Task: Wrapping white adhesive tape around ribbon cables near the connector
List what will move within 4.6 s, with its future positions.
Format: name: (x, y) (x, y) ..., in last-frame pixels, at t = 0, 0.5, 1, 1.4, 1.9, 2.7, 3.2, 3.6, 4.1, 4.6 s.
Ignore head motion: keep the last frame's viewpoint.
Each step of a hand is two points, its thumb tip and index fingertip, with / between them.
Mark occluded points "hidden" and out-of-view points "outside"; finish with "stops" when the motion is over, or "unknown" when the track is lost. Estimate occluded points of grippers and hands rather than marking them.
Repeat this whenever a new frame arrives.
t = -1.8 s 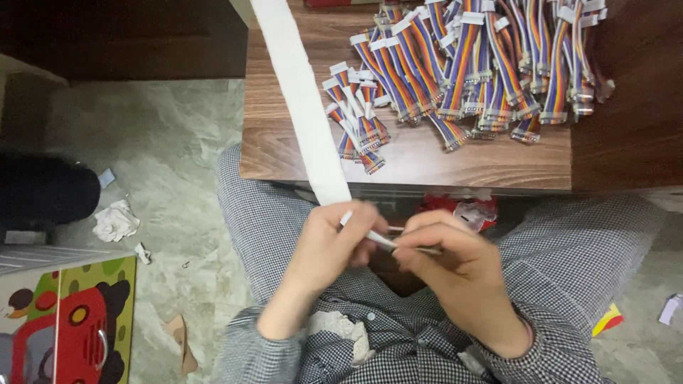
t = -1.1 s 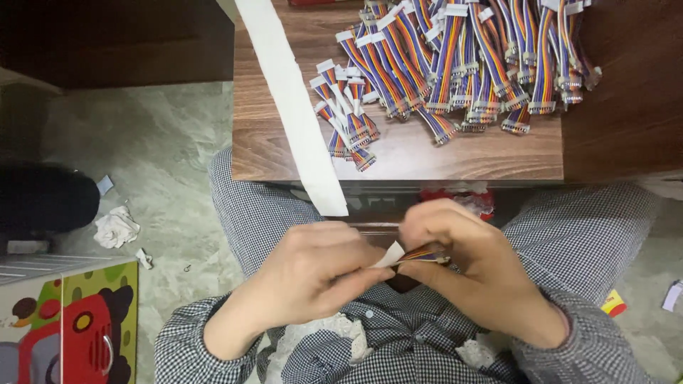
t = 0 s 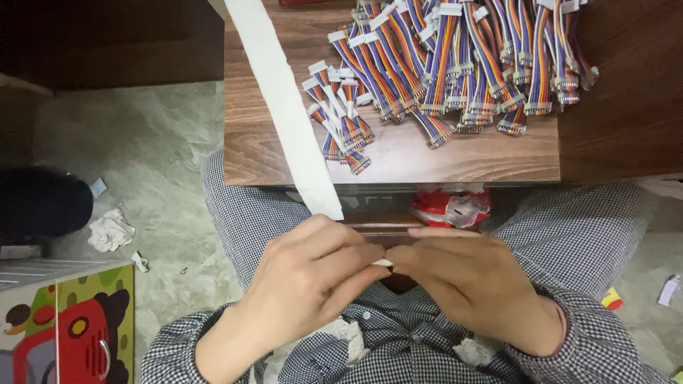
rainbow ribbon cable: (384, 263) (402, 267) (393, 235) (401, 227) (355, 126) hidden hidden hidden hidden hidden
rainbow ribbon cable: (442, 59) (442, 59) (442, 59) (442, 59) (457, 64) (386, 208) (373, 233) (353, 258) (328, 200) (330, 196)
piece of white tape: (383, 262) (401, 264) (390, 226) (399, 214) hidden hidden hidden hidden hidden hidden
left hand: (381, 269)/(381, 257) (404, 276)/(408, 280) (411, 236)/(385, 240) (405, 234)/(409, 197) (342, 106)/(336, 96) (394, 179)/(393, 143) (372, 211)/(379, 155) (354, 267)/(356, 254) (311, 207)/(308, 202) (319, 209)/(319, 216)
right hand: (408, 268)/(392, 255) (411, 273)/(378, 259) (401, 264)/(382, 253) (402, 247)/(381, 266) (427, 128)/(444, 83) (402, 219)/(377, 226) (384, 240)/(363, 256) (365, 265)/(358, 274) (335, 202)/(324, 213) (338, 196)/(327, 207)

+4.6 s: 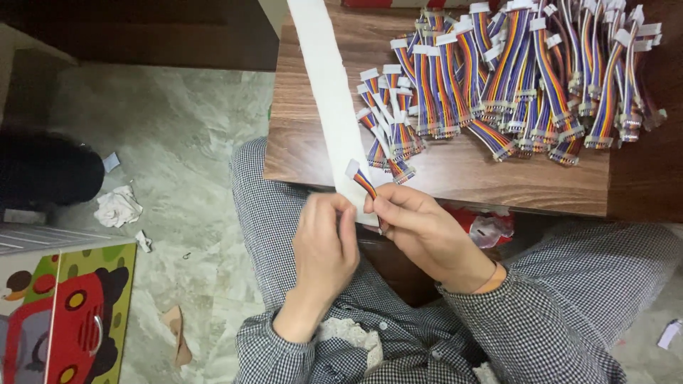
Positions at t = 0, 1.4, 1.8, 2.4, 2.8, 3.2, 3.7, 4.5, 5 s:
rainbow ribbon cable: (372, 195) (379, 193) (381, 188) (405, 210) (422, 238) (433, 230) (408, 244) (403, 257) (420, 269)
piece of white tape: hidden (365, 217) (374, 244) (359, 254) (372, 246) (378, 242) (402, 248) (399, 243) (412, 260)
left hand: (351, 207)/(350, 214) (348, 206)/(337, 188) (383, 283)/(379, 267) (371, 257)/(352, 238) (386, 252)/(366, 224) (376, 248)/(381, 245) (411, 246)/(403, 259) (368, 269)/(399, 268) (411, 282)/(403, 275)
right hand: (375, 195)/(361, 206) (381, 190)/(369, 200) (387, 200)/(375, 197) (405, 221)/(396, 231) (428, 246)/(413, 257) (436, 238)/(417, 226) (415, 262)/(403, 241) (422, 270)/(420, 258) (426, 276)/(420, 226)

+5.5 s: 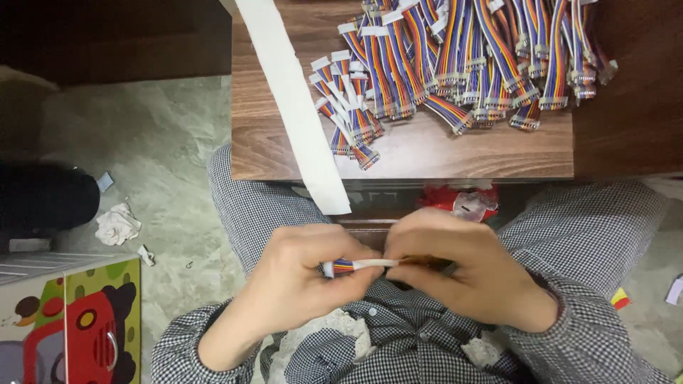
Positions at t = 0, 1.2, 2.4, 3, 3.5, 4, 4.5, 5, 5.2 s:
rainbow ribbon cable: (382, 263) (381, 275) (386, 240) (343, 133) hidden hidden hidden hidden hidden
rainbow ribbon cable: (498, 46) (498, 46) (498, 46) (498, 46) (509, 50) (395, 205) (361, 261) (341, 194) (337, 192)
piece of white tape: (375, 263) (379, 275) (382, 226) hidden hidden hidden hidden hidden hidden
left hand: (368, 277)/(371, 265) (375, 280)/(375, 268) (397, 242)/(377, 218) (350, 131)/(344, 154) (384, 117)/(364, 53) (399, 172)/(407, 129) (364, 274)/(366, 261) (310, 197)/(310, 192) (311, 192)/(314, 191)
right hand: (398, 277)/(390, 261) (404, 276)/(393, 272) (403, 267)/(379, 243) (485, 101)/(499, 83) (520, 72)/(521, 52) (407, 215)/(400, 230) (371, 266)/(364, 276) (341, 197)/(333, 203) (337, 193)/(331, 203)

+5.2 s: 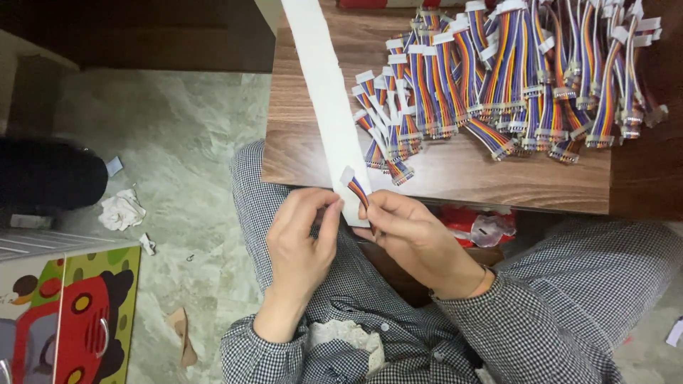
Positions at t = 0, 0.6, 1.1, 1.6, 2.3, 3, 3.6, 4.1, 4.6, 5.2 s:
rainbow ribbon cable: (367, 203) (367, 200) (376, 196) (418, 234) (412, 233) (405, 237) (401, 270) (417, 288) (412, 285) (425, 297)
piece of white tape: hidden (358, 218) (367, 236) (371, 260) (404, 256) (394, 242) (407, 255) (418, 284) (409, 285) (425, 297)
left hand: (339, 200)/(341, 199) (338, 207)/(335, 188) (370, 256)/(370, 254) (371, 260)/(357, 246) (413, 255)/(409, 252) (408, 245)/(395, 247) (398, 294)/(410, 270) (421, 313)/(409, 306) (412, 294)/(409, 282) (420, 297)/(427, 278)
right hand: (367, 204)/(359, 213) (370, 200)/(363, 207) (383, 208)/(373, 206) (427, 238)/(407, 244) (421, 250)/(410, 230) (421, 258)/(416, 241) (429, 290)/(417, 276) (425, 299)/(411, 284) (432, 295)/(421, 277) (436, 307)/(426, 289)

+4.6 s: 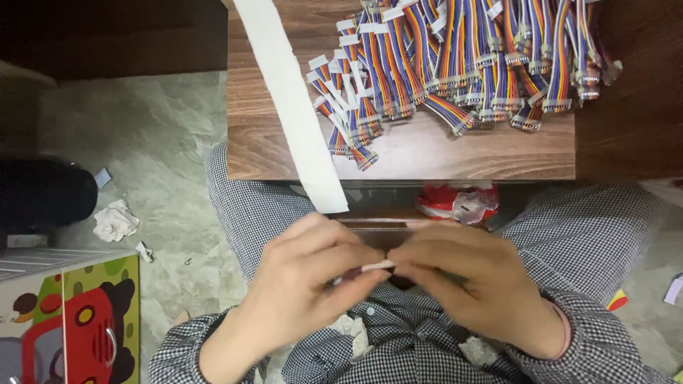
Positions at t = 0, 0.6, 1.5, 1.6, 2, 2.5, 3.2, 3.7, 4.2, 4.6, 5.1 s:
rainbow ribbon cable: (382, 266) (394, 276) (388, 254) (389, 252) (387, 251) (389, 247) (356, 97) (346, 99) (340, 95) stops
rainbow ribbon cable: hidden hidden hidden hidden hidden hidden hidden (433, 50) (402, 188) (382, 222) (377, 210)
piece of white tape: (377, 266) (392, 276) (386, 253) (384, 247) (387, 249) (386, 242) hidden hidden hidden hidden hidden
left hand: (382, 275)/(379, 263) (388, 277)/(392, 257) (389, 274)/(393, 229) (393, 262)/(397, 247) (390, 260)/(397, 255) (401, 259)/(384, 257) (338, 77)/(342, 95) (366, 124)/(354, 109) (393, 173)/(385, 111) (377, 218)/(385, 189) (326, 213)/(322, 198)
right hand: (406, 275)/(393, 258) (410, 286)/(399, 269) (403, 267)/(392, 254) (405, 254)/(380, 243) (399, 270)/(374, 256) (395, 273)/(372, 273) (402, 133)/(375, 90) (450, 70)/(451, 49) (422, 193)/(404, 195) (400, 226)/(387, 243) (382, 217)/(372, 232)

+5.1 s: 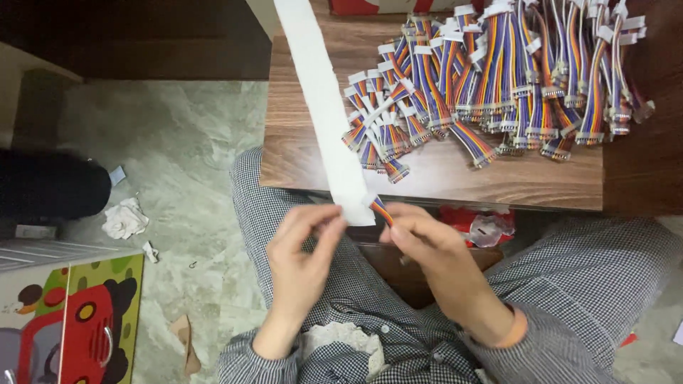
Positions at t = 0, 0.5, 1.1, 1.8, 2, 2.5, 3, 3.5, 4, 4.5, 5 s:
rainbow ribbon cable: (392, 225) (359, 202) (360, 197) (392, 212) (397, 229) (411, 225) (390, 244) (376, 250) (391, 274) (395, 290) (397, 283)
piece of white tape: hidden hidden (350, 218) (352, 267) (358, 258) (366, 254) (387, 253) (380, 255) (389, 260) (397, 289) (395, 283)
left hand: (341, 225)/(339, 210) (334, 200)/(336, 197) (334, 207)/(322, 186) (348, 263)/(335, 256) (362, 256)/(347, 238) (357, 254)/(366, 251) (392, 251)/(384, 258) (372, 228)/(377, 223) (391, 284)/(391, 277) (408, 333)/(394, 300) (393, 289)/(401, 273)
right hand: (396, 233)/(385, 247) (363, 201)/(355, 214) (367, 200)/(357, 212) (394, 215)/(386, 221) (404, 235)/(390, 249) (414, 237)/(399, 237) (405, 270)/(386, 245) (391, 277)/(388, 263) (408, 289)/(408, 278) (423, 290)/(414, 277) (430, 295)/(410, 277)

